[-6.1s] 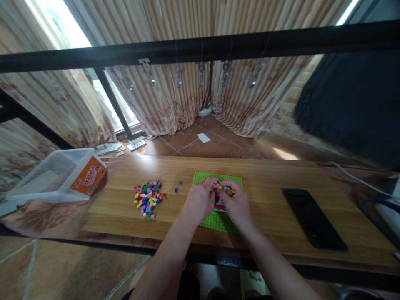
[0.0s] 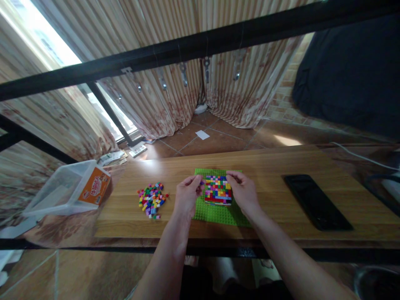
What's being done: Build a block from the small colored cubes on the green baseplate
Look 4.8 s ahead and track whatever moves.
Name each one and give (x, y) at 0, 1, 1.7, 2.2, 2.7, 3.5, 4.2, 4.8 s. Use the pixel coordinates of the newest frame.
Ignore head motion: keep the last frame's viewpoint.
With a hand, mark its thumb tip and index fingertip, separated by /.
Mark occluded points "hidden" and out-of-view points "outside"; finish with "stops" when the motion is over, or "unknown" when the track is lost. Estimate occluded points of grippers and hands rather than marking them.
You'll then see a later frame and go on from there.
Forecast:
left hand: (205, 175)/(203, 179) (210, 188)/(212, 183) (209, 188)/(214, 180) (208, 188)/(212, 179) (208, 187)/(213, 179) (208, 187)/(214, 179) (189, 183)/(194, 175) (159, 199)/(162, 196)
right hand: (227, 175)/(225, 174) (227, 176)/(224, 175) (227, 176)/(224, 175) (223, 177)/(223, 173) (213, 182)/(215, 175) (215, 183)/(214, 175) (221, 189)/(219, 173) (219, 191)/(214, 181)

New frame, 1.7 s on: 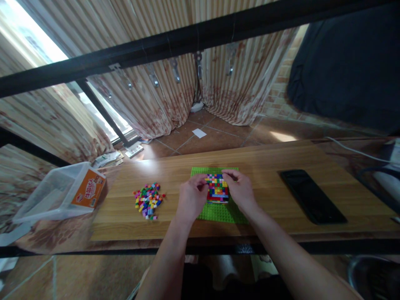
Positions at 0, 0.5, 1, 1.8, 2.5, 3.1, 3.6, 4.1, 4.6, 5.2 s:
left hand: (206, 186)/(210, 178) (205, 187)/(209, 177) (204, 185)/(209, 177) (205, 185)/(210, 177) (185, 182)/(190, 174) (156, 199)/(158, 196) (162, 195)/(165, 196) (164, 193)/(169, 192) (198, 187)/(206, 180) (198, 187)/(205, 175)
right hand: (223, 174)/(220, 173) (219, 175)/(219, 171) (210, 180)/(211, 173) (211, 182)/(211, 174) (218, 187)/(216, 171) (215, 189)/(210, 179) (214, 190)/(210, 179) (214, 189)/(209, 179) (215, 189)/(209, 177) (212, 186)/(209, 177)

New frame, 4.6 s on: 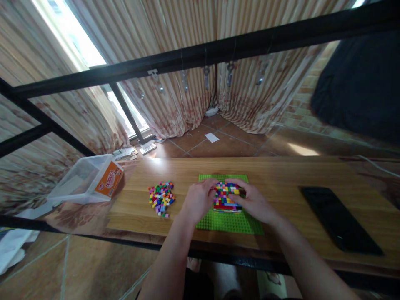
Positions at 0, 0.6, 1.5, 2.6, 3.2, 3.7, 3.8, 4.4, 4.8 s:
right hand: (230, 195)/(225, 182) (228, 192)/(224, 182) (220, 193)/(214, 190) (226, 186)/(223, 182) (225, 185)/(224, 181) stops

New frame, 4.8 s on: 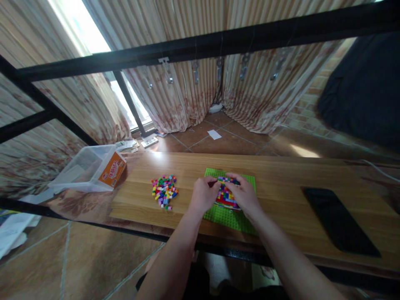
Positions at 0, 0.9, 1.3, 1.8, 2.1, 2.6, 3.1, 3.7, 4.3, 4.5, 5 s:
left hand: (219, 184)/(222, 186) (171, 196)/(175, 195) (173, 196)/(177, 195) (186, 190)/(189, 192) (208, 184)/(214, 186) (216, 184)/(219, 187) (223, 183)/(217, 182) (223, 178)/(217, 181) (173, 190)/(176, 188) (177, 193)/(181, 193) (193, 184)/(195, 189)
right hand: (225, 182)/(225, 176) (230, 204)/(229, 179) (228, 203)/(228, 178) stops

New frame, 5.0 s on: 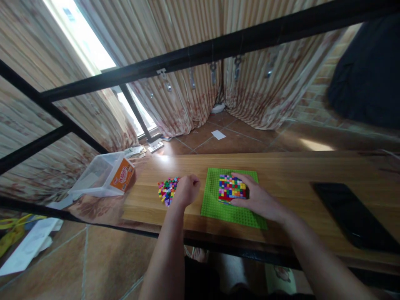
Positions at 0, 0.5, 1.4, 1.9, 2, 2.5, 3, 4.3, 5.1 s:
left hand: (197, 185)/(200, 190) (220, 183)/(220, 180) (220, 184)/(226, 185) (220, 185)/(227, 187) (221, 185)/(228, 187) (220, 184)/(225, 190) (220, 185)/(224, 190) (220, 183)/(226, 184) (220, 184)/(224, 187)

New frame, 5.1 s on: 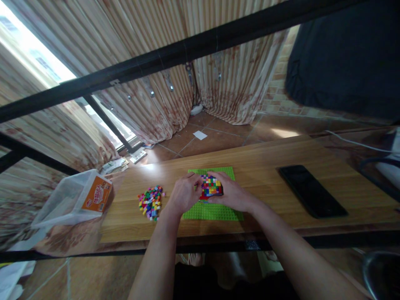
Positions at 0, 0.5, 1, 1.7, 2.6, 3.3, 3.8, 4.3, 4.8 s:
left hand: (197, 185)/(202, 188) (200, 184)/(205, 185) (196, 186)/(201, 180) (196, 184)/(202, 180) (198, 185)/(202, 183) (197, 185)/(202, 185) (197, 185)/(201, 184) (199, 190)/(204, 187) (203, 189)/(204, 186)
right hand: (208, 201)/(206, 174) (208, 201)/(206, 174) (207, 201)/(206, 174) (207, 202)/(205, 174) (210, 200)/(206, 175) (209, 201)/(206, 175) (210, 199)/(206, 174) (210, 198)/(207, 174) (216, 197)/(213, 175)

